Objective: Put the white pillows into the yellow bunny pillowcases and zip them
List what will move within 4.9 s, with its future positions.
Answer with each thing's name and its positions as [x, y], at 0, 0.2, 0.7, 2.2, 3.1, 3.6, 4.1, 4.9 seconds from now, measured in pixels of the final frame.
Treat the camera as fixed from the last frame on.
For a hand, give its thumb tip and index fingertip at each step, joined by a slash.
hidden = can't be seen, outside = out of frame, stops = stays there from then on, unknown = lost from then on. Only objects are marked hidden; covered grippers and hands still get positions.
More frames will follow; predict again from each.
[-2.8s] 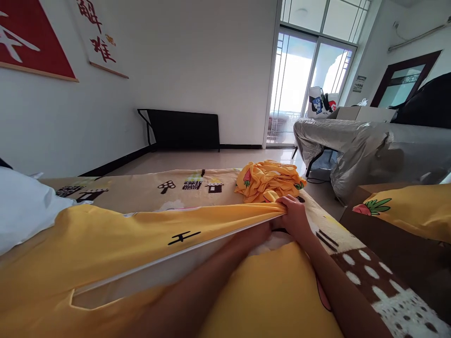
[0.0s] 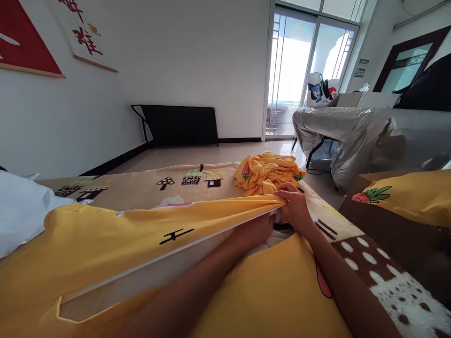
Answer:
yellow bunny pillowcase: [162, 236] [158, 236] [158, 236] [157, 238] [154, 241] [157, 240] [156, 239] [153, 241]
white pillow: [148, 277] [143, 279] [144, 278] [141, 281] [142, 284] [143, 283] [146, 281] [140, 282]
left hand: [275, 212]/[279, 206] [278, 215]/[281, 205] [278, 220]/[283, 206] [270, 227]/[276, 205] [269, 223]/[278, 216] [270, 224]/[277, 202] [260, 234]/[275, 207] [269, 231]/[277, 207]
right hand: [283, 206]/[269, 198] [283, 208]/[269, 198] [277, 208]/[268, 203] [270, 209]/[268, 204] [283, 215]/[270, 210] [277, 210]/[266, 205] [273, 208]/[267, 208] [276, 211]/[268, 209]

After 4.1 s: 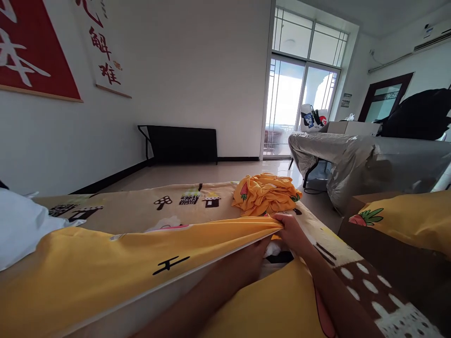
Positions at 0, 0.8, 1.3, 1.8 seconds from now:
white pillow: [144, 310] [138, 311] [138, 314] [132, 319]
left hand: [260, 258]/[275, 229] [269, 255]/[277, 229] [267, 260]/[283, 245] [268, 240]/[266, 228]

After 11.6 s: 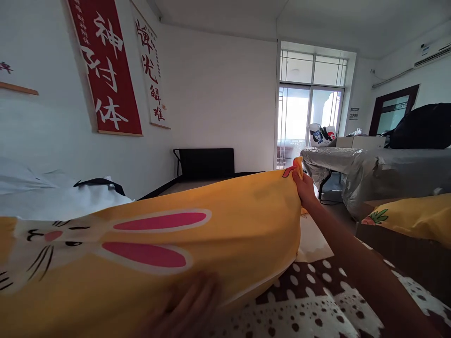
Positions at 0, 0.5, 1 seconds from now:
yellow bunny pillowcase: [155, 252] [154, 253] [169, 241]

